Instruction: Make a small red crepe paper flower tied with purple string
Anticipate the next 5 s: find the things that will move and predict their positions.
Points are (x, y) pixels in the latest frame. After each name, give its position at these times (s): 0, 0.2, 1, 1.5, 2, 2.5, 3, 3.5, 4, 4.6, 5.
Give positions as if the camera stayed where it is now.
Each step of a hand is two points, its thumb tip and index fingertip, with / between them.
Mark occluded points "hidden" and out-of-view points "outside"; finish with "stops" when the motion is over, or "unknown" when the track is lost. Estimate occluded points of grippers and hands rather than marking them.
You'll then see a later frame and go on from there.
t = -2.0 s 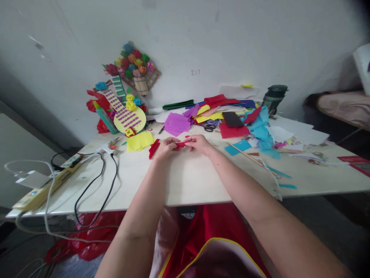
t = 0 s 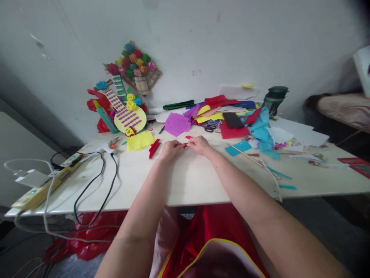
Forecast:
left hand: (186, 145)/(183, 148) (184, 145)/(182, 147) (182, 143)/(179, 148) (182, 140)/(181, 142) (180, 137)/(180, 140) (181, 138)/(181, 142) (178, 137)/(179, 141) (177, 139)/(178, 139) (176, 140)/(179, 141) (178, 139)/(178, 143) (178, 137)/(180, 143)

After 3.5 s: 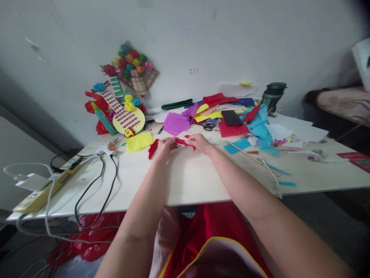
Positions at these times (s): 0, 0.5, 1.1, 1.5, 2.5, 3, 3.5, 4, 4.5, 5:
folded red crepe paper strip: (182, 142) (182, 143) (181, 143) (181, 143) (179, 142) (177, 142) (180, 144) (181, 145) (188, 148) (188, 148)
folded red crepe paper strip: (153, 148) (153, 148) (153, 148) (153, 148) (153, 148) (153, 148) (155, 144) (156, 144) (167, 136) (182, 137)
left hand: (175, 139)/(177, 139) (175, 140)/(177, 141) (176, 139)/(177, 142) (177, 137)/(179, 143) (174, 135)/(171, 140) (171, 134)/(171, 140) (158, 147)/(152, 144) (158, 148)/(155, 146) (167, 137)/(164, 135) (181, 142)/(180, 140)
right hand: (185, 142)/(190, 146) (185, 142)/(189, 146) (185, 143)/(189, 147) (185, 142)/(188, 146) (184, 142)/(187, 147) (185, 143)/(182, 142) (186, 145)/(184, 144) (186, 142)/(189, 142) (184, 139)/(184, 144) (184, 131)/(185, 136)

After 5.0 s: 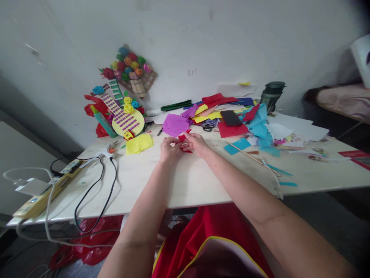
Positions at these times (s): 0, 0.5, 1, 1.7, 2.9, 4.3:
folded red crepe paper strip: (182, 139) (183, 144) (184, 143) (184, 142) (181, 145) (178, 149)
left hand: (181, 144)/(179, 142) (172, 138)/(174, 139) (176, 149)/(181, 142) (177, 149)/(180, 140) (176, 146)/(181, 141) (176, 143)/(182, 143)
right hand: (183, 133)/(184, 137) (186, 141)/(185, 139) (189, 137)/(191, 135) (190, 137)/(191, 136) (188, 142)/(188, 140) (185, 144)/(186, 142)

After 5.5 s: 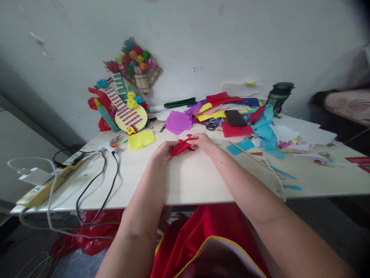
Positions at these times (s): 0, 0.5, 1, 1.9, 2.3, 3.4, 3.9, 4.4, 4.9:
left hand: (179, 144)/(185, 142) (179, 143)/(185, 143) (182, 145)/(185, 143) (183, 144)/(183, 138) (184, 145)/(185, 139) (184, 142)/(185, 135) (185, 140)/(186, 134) stops
right hand: (187, 142)/(187, 141) (186, 143)/(187, 141) (186, 143)/(188, 141) (188, 136)/(188, 134) (189, 135)/(190, 136) (188, 139)/(188, 140) (190, 138)/(187, 130) (190, 138)/(187, 131) (186, 137)/(188, 139)

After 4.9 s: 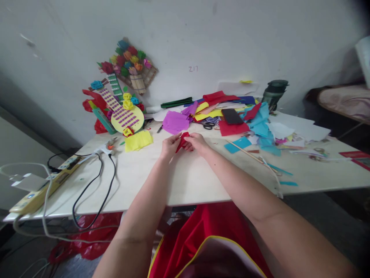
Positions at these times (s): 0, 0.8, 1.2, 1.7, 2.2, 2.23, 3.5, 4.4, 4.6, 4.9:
left hand: (183, 140)/(182, 134) (182, 142)/(179, 141) (181, 142)/(179, 139) (180, 144)/(179, 141) (177, 143)/(178, 139) (177, 143)/(178, 139) (177, 143)/(178, 139) (182, 141)/(180, 146) (185, 142)/(185, 143) (184, 141)/(184, 143)

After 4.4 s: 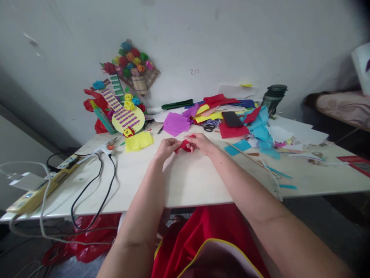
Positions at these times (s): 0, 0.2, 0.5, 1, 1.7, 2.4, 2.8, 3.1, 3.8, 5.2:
folded red crepe paper strip: (188, 150) (188, 150) (188, 150) (188, 150) (188, 150) (181, 146) (184, 141) (185, 137) (183, 136) (188, 136)
folded red crepe paper strip: (183, 145) (184, 145) (186, 142) (180, 137) (169, 138) (170, 138) (170, 138) (174, 138) (177, 137) (183, 138)
left hand: (183, 142)/(181, 148) (186, 143)/(185, 144) (185, 142)/(184, 145) (181, 136)/(179, 140) (170, 135)/(169, 139) (171, 135)/(169, 140) (170, 136)/(169, 139) (174, 137)/(174, 138) (176, 138)/(179, 136) (183, 140)/(181, 141)
right hand: (184, 138)/(186, 140) (185, 138)/(189, 141) (184, 137)/(187, 141) (189, 130)/(188, 136) (198, 135)/(194, 133) (186, 149)/(186, 147) (189, 142)/(189, 145) (187, 138)/(186, 139) (182, 141)/(183, 142) (184, 138)/(185, 138)

